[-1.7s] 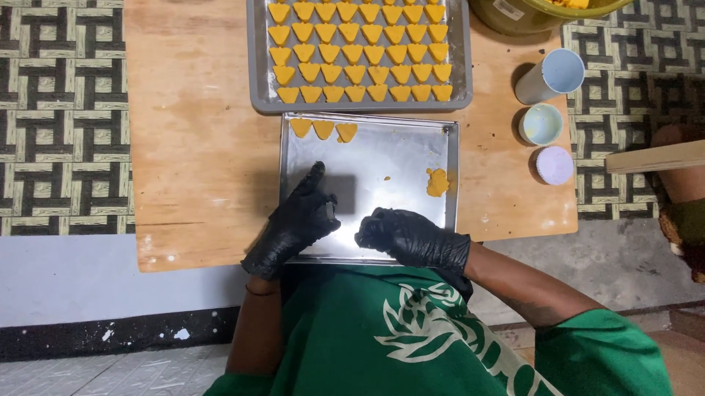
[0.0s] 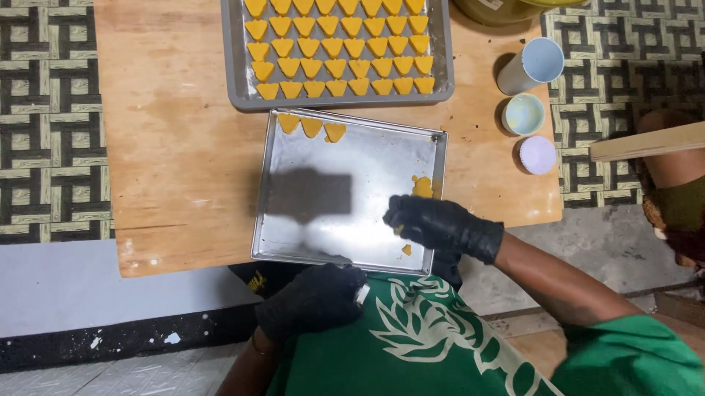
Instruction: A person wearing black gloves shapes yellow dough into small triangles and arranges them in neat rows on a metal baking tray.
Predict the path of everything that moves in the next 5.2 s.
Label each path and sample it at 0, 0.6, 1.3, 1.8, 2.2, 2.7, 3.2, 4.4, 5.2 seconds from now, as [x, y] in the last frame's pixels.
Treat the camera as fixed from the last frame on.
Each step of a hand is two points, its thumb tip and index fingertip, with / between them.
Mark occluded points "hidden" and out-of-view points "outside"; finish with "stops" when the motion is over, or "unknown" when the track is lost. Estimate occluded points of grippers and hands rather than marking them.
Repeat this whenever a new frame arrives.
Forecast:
yellow dough lump: [423, 187] [419, 160] [413, 128] [391, 125] [373, 122] [367, 119] [395, 146] [355, 110] [362, 189]
small metal dough cutter: [362, 294] [401, 294] [398, 288] [363, 255] [335, 215] [336, 219] [333, 202] [297, 216] [289, 216]
left hand: [359, 306]/[358, 297] [403, 311]/[403, 295] [400, 303]/[405, 281] [367, 274]/[370, 235] [350, 230]/[341, 200] [353, 231]/[343, 203] [354, 210]/[337, 185] [316, 219]/[302, 206] [306, 216]/[283, 201]
right hand: [396, 233]/[390, 226] [421, 179]/[417, 164] [406, 135]/[399, 126] [403, 132]/[389, 139] [361, 136]/[369, 117] [358, 122]/[362, 123] [402, 109]/[373, 109] [353, 121]/[366, 112] [358, 175]/[342, 171]

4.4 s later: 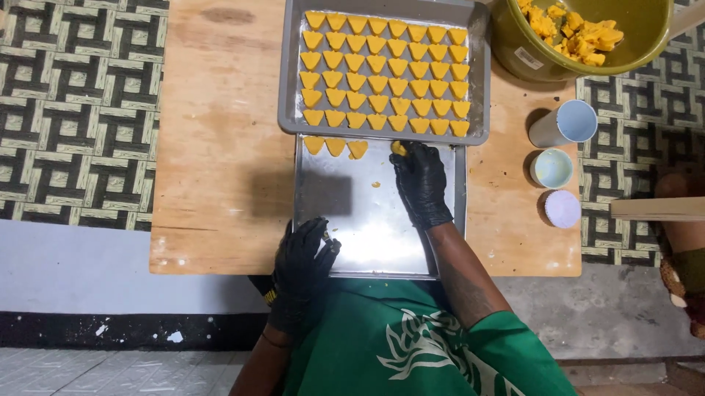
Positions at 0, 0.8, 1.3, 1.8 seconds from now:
yellow dough lump: [399, 148] [402, 222] [409, 168] [369, 182]
small metal dough cutter: [327, 238] [320, 238] [307, 243] [311, 242]
left hand: [345, 243]/[334, 229] [335, 239]/[317, 222] [326, 235]/[307, 222] [327, 232]/[309, 221]
right hand: [391, 155]/[403, 148] [392, 207]/[376, 202] [405, 169]/[408, 157] [362, 188]/[370, 177]

